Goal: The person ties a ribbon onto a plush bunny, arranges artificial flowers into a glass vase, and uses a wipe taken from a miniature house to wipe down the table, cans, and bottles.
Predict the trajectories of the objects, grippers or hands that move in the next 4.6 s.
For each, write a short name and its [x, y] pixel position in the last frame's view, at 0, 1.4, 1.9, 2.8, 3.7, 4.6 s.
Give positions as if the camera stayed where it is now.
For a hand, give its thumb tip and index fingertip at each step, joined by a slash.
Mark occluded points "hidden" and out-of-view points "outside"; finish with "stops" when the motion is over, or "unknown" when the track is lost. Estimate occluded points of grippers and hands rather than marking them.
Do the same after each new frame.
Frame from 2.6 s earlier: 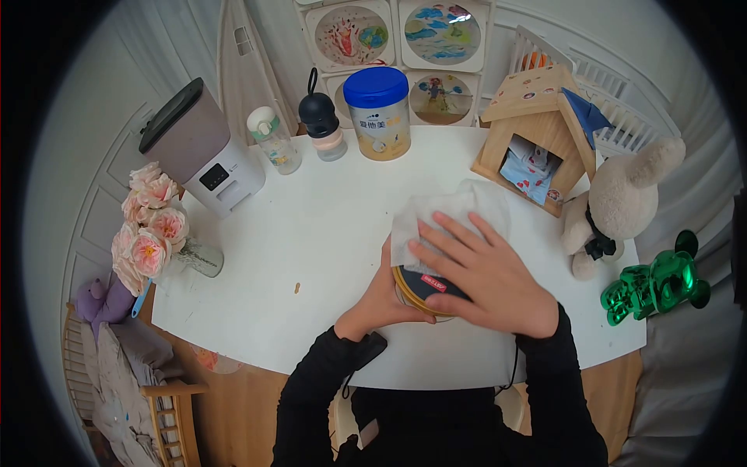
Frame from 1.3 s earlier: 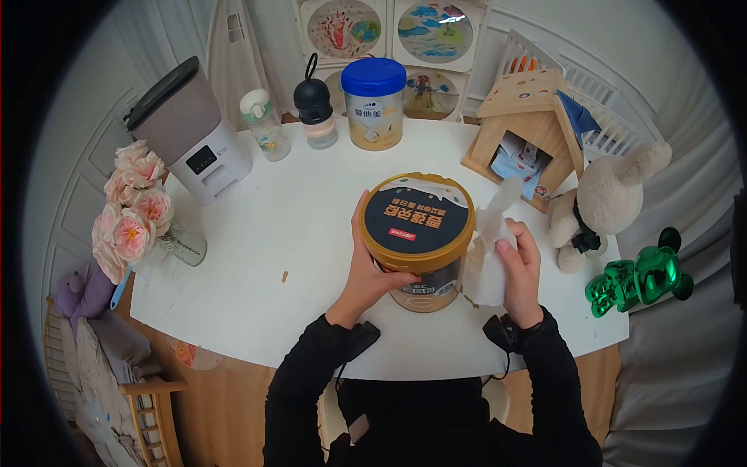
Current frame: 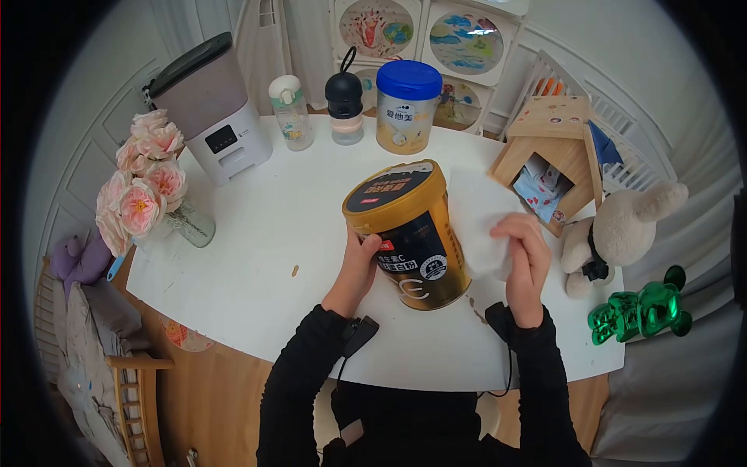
gold can with black label: [409, 237] [510, 254] [483, 269] [362, 208] [370, 190] [407, 116]
formula can with blue lid: [406, 107] [406, 107] [406, 107] [405, 105] [472, 178] [497, 222]
white wipe: [483, 222] [450, 281] [386, 246] hidden hidden hidden
left hand: [371, 235]/[372, 200] [452, 322]/[416, 232] [370, 260]/[391, 231] [364, 255]/[334, 192] [373, 231]/[342, 169] [418, 127]/[391, 92]
right hand: [499, 247]/[487, 235] [490, 317]/[459, 294] [479, 311]/[477, 245] [399, 121]/[404, 90] [507, 185]/[497, 154] [539, 261]/[543, 222]

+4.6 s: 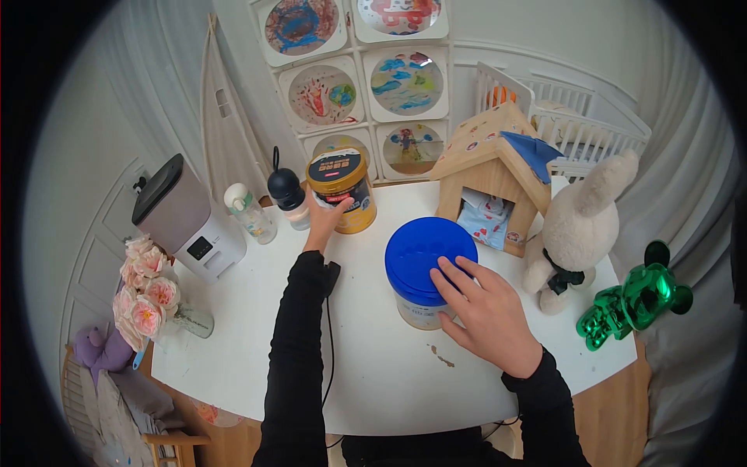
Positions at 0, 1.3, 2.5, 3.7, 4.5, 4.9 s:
formula can with blue lid: [430, 273] [404, 267] [389, 290] [378, 303] [371, 320] [370, 325]
white wipe: hidden hidden [355, 243] [342, 266] hidden hidden
left hand: [351, 200]/[320, 176] [364, 256]/[386, 252] [342, 270]/[358, 251] [326, 283]/[350, 264] [332, 269]/[376, 276] [329, 266]/[374, 278]
right hand: [453, 309]/[442, 273] [418, 252]/[414, 225] [409, 272]/[389, 249] [405, 279]/[379, 258] [397, 290]/[367, 275] [397, 296]/[363, 283]

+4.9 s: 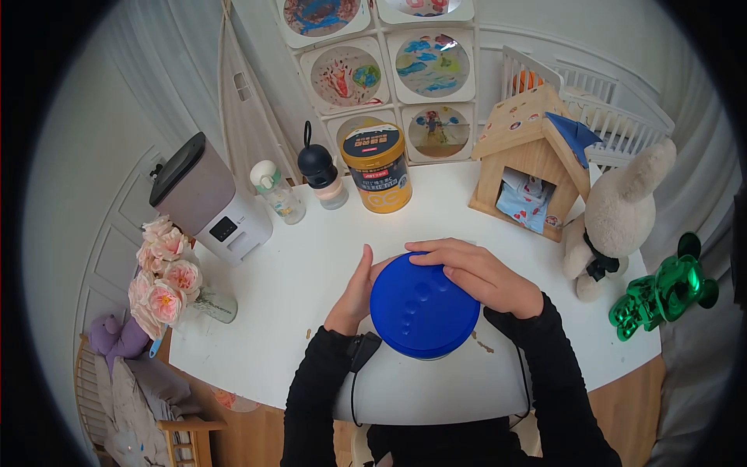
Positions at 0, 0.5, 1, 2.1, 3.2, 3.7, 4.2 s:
white wipe: hidden hidden hidden hidden [485, 249] [446, 245] [407, 242]
left hand: [371, 244]/[418, 258] [370, 243]/[419, 257] [386, 252]/[417, 265] [378, 254]/[409, 261] [460, 352]/[466, 296] [458, 350]/[467, 299] [455, 343]/[461, 295]
right hand: [452, 276]/[416, 262] [452, 274]/[417, 261] [452, 274]/[418, 259] [454, 273]/[420, 257] [505, 249]/[491, 242] [471, 246]/[421, 268] [488, 238]/[434, 235]

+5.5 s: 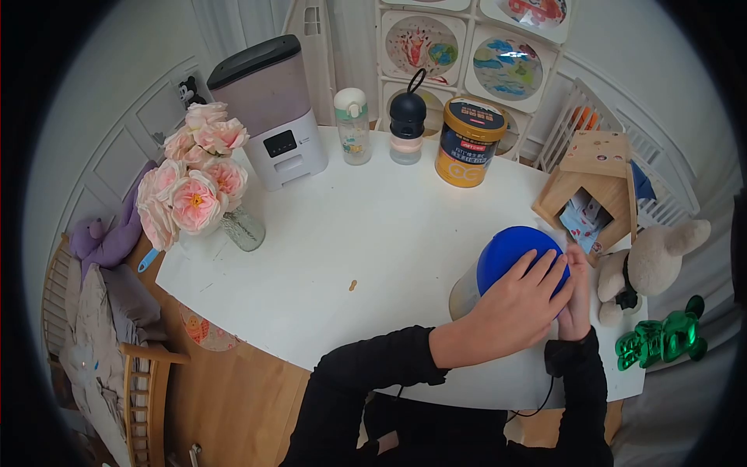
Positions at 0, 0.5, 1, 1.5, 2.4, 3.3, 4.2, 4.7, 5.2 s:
formula can with blue lid: [512, 276] [508, 270] [513, 264] [519, 263] [517, 243] [519, 177] [523, 153] [537, 149] [537, 149]
white wipe: [573, 243] [550, 223] [557, 246] [527, 287] [551, 282] hidden hidden [513, 269] [517, 259]
stacked container with dark domed cap and loop: [406, 128] [406, 128] [406, 128] [406, 128] [406, 128] [406, 128] [406, 128] [410, 127] [418, 147]
left hand: [544, 322]/[566, 279] [544, 311]/[564, 272] [544, 308]/[566, 270] [523, 279]/[545, 246] [511, 270]/[534, 195] [489, 282]/[495, 252] [476, 266]/[478, 242] [415, 154]/[373, 139] [428, 170]/[399, 141]
right hand: [569, 257]/[556, 246] [574, 271]/[554, 243] [559, 268]/[550, 253] [508, 310]/[496, 301] [538, 284]/[542, 243] [516, 174]/[539, 152] [523, 148]/[537, 128] [519, 272]/[515, 269] [549, 269]/[528, 268]

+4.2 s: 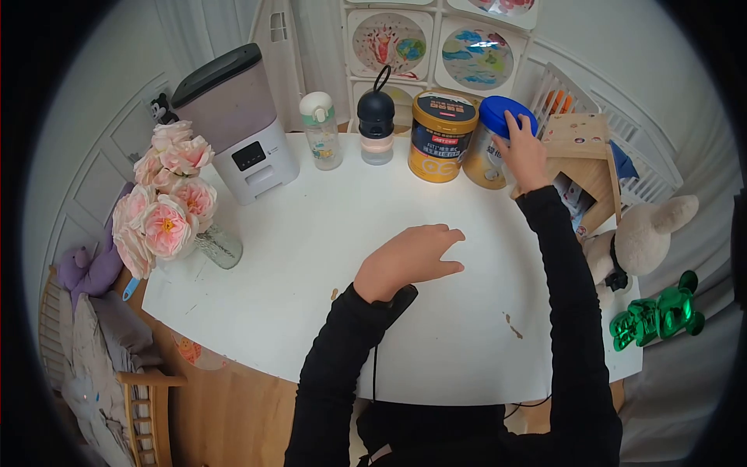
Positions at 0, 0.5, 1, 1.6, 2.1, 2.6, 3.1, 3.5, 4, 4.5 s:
formula can with blue lid: [497, 142] [514, 137] stops
white wipe: hidden [496, 263] [498, 252] [502, 118] [490, 170] [495, 181] [513, 165] [514, 185] [567, 171] [511, 159]
stacked container with dark domed cap and loop: [376, 127] [378, 127] [388, 146] [480, 179] [523, 203] [501, 190] [517, 204] [517, 199] [501, 187] [502, 203]
left hand: [456, 264]/[457, 239] [386, 153]/[342, 142] [400, 169]/[369, 141] [483, 209]/[463, 161] [510, 262]/[500, 219] [469, 234]/[461, 207] [480, 237]/[493, 179] [474, 232]/[477, 187] [490, 237]/[469, 183] [488, 247]/[480, 189]
right hand: [496, 137]/[509, 116] [502, 265]/[498, 263] [534, 259]/[511, 261] [520, 187]/[509, 154] [518, 230]/[485, 203] [453, 223]/[461, 212] [511, 183]/[515, 188] [481, 206]/[485, 196] [568, 199]/[565, 174] [496, 198]/[497, 173]

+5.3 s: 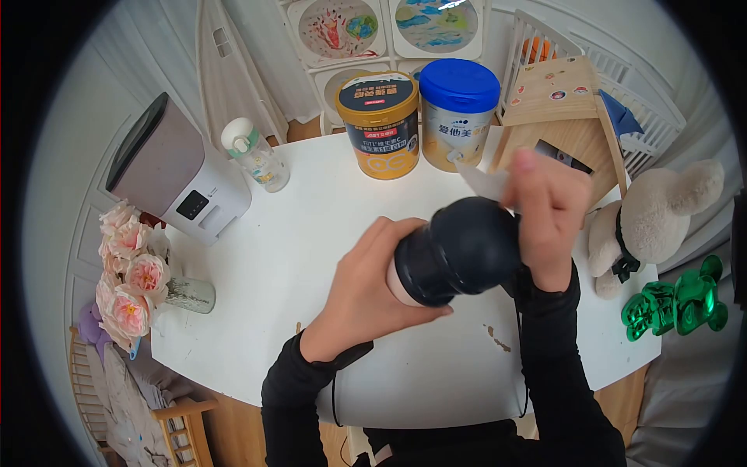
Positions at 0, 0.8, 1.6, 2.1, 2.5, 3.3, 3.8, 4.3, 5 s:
white wipe: [487, 183] [441, 113] [414, 213] [445, 306] [444, 306] [442, 304] [443, 293] [394, 236] [361, 283]
stacked container with dark domed cap and loop: [440, 259] [416, 248] [354, 204] [313, 156] [307, 143] stops
clear bottle with white and green cap: [257, 155] [257, 155] [257, 155] [257, 155] [257, 155] [255, 150] [304, 221] [391, 318] [394, 317]
left hand: [440, 307]/[426, 227] [443, 302]/[413, 218] [380, 212]/[349, 182] [333, 169]/[301, 148] [313, 163]/[302, 147] [273, 152]/[240, 156] [322, 243]/[302, 213] [357, 324]/[415, 293] [353, 307]/[412, 302]
right hand: [503, 154]/[512, 191] [460, 198]/[446, 131] [404, 253]/[403, 226] [467, 313]/[455, 316] [466, 312]/[455, 315] [466, 310]/[453, 313] [467, 300]/[457, 302] [408, 310]/[393, 284] [390, 329]/[376, 326]

